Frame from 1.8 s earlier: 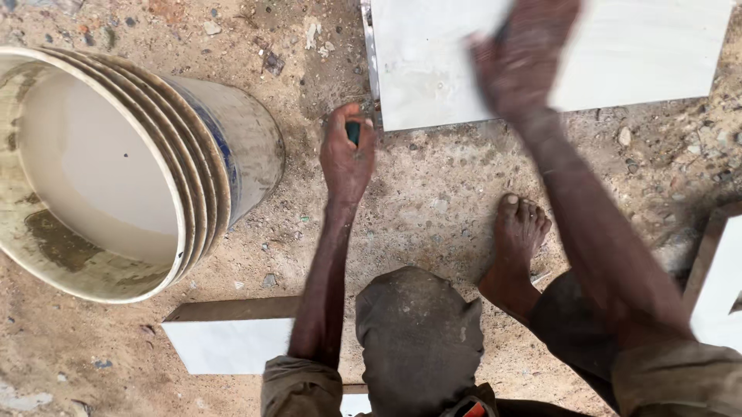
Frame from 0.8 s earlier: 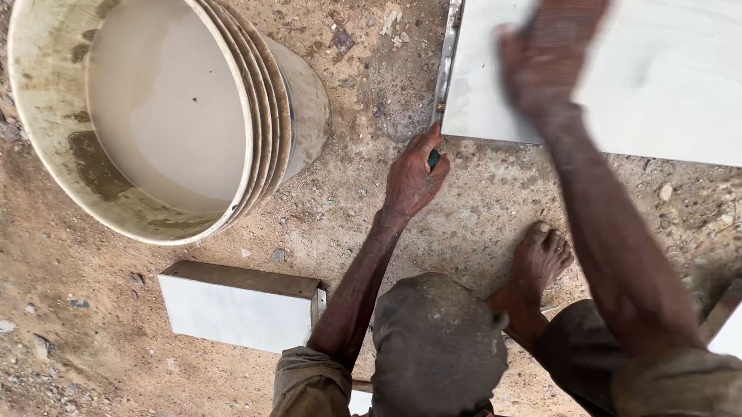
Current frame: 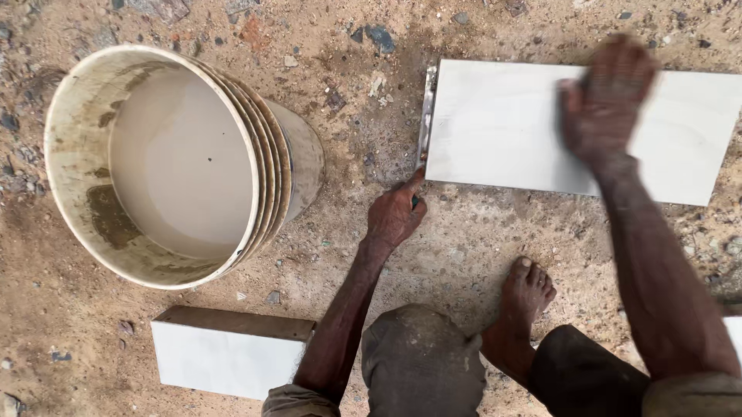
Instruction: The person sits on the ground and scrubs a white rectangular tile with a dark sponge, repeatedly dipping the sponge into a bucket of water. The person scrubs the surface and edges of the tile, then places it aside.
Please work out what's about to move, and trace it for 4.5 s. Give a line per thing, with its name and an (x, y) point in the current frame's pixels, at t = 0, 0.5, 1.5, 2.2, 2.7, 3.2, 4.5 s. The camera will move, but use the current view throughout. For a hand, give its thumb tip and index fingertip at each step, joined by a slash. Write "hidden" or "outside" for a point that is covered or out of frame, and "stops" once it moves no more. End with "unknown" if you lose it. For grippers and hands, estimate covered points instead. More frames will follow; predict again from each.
dark green sponge: (414, 202) (415, 201) (370, 227) (189, 242) (195, 244) (214, 240) (194, 241)
dark sandpaper piece: hidden hidden hidden hidden hidden (609, 105) (494, 151)
left hand: (420, 203)/(422, 166) (419, 203)/(421, 166) (385, 227)/(387, 218) (204, 220)/(196, 220) (216, 221)/(207, 217) (225, 220)/(219, 207) (210, 223)/(206, 216)
right hand: (550, 79)/(604, 41) (515, 96)/(554, 54) (535, 168)/(575, 133) (525, 115)/(585, 81) (550, 89)/(602, 53) (567, 88)/(627, 57) (456, 182)/(482, 135)

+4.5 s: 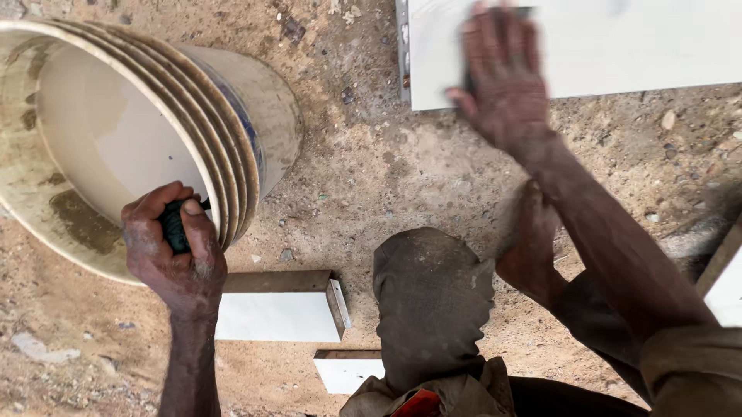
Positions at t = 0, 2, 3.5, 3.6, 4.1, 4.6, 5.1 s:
dark green sponge: (175, 225) (190, 218) (205, 213) (204, 215) (192, 220) (183, 224) (179, 228)
dark sandpaper piece: (499, 49) hidden (504, 86) (534, 35) (598, 1) outside (674, 73)
left hand: (185, 203)/(180, 196) (198, 196)/(191, 185) (205, 189)/(200, 178) (207, 190)/(201, 179) (199, 197)/(193, 189) (194, 205)/(189, 201) (184, 207)/(182, 206)
right hand: (455, 96)/(482, 29) (391, 18)/outside (447, 71)/(498, 5) (478, 36)/outside outside outside (643, 30)/outside

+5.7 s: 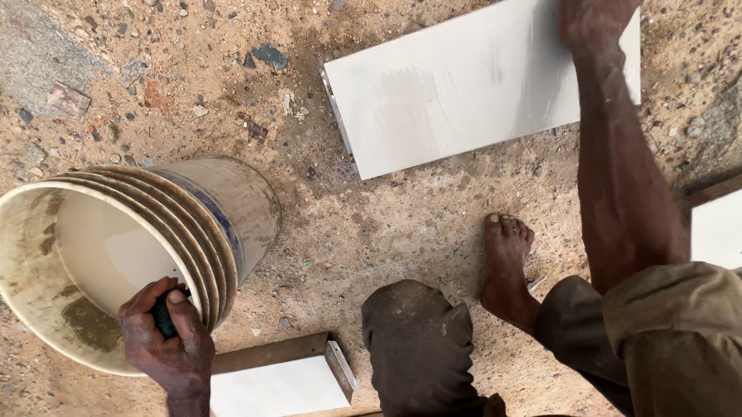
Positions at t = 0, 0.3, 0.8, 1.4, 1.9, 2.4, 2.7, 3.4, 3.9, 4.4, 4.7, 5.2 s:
dark green sponge: (165, 313) (165, 312) (168, 313) (182, 311) (189, 306) (192, 303) (194, 303) (190, 307) (183, 307) (180, 303) (191, 298) (198, 297)
dark sandpaper piece: hidden hidden hidden (373, 68) (364, 70) (359, 69) (383, 59) (403, 55) (525, 22) (425, 48) (368, 63) (427, 47)
left hand: (172, 291)/(168, 289) (172, 293)/(169, 290) (177, 292)/(173, 289) (184, 288)/(179, 282) (191, 284)/(184, 275) (195, 280)/(188, 272) (197, 282)/(189, 273) (198, 283)/(177, 274) (192, 284)/(175, 279) (188, 282)/(175, 275) (195, 278)/(182, 267) (200, 276)/(183, 264)
right hand: (585, 14)/outside (586, 23)/(631, 4) (585, 24)/(640, 3) (369, 84)/(381, 29) (363, 86)/(367, 35) (366, 102)/(360, 46) (369, 88)/(375, 34) (373, 83)/(388, 28) (515, 28)/outside (536, 13)/outside (367, 96)/(365, 41) (381, 94)/(371, 34)

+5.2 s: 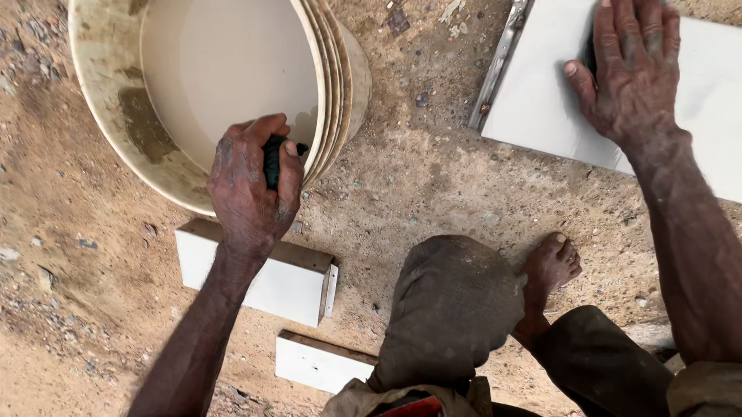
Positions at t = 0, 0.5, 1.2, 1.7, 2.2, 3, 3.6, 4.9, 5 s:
dark green sponge: (272, 161) (282, 156) (285, 152) (292, 144) (292, 145) (286, 151) (234, 160) (210, 155) (211, 154)
dark sandpaper piece: (621, 41) (553, 37) hidden hidden hidden hidden hidden (692, 187) (660, 179)
left hand: (284, 140)/(276, 118) (292, 133)/(279, 114) (293, 128)/(281, 113) (296, 128)/(286, 107) (298, 128)/(290, 108) (293, 132)/(286, 118) (246, 154)/(243, 143) (223, 148)/(219, 141) (226, 147)/(220, 138)
right hand: (538, 61)/outside (506, 109)/(501, 47) (516, 102)/(503, 42) (510, 140)/(488, 95) (513, 121)/(499, 70) (495, 129)/(495, 76) (623, 168)/(706, 166) (694, 165)/outside (663, 163)/(725, 186)

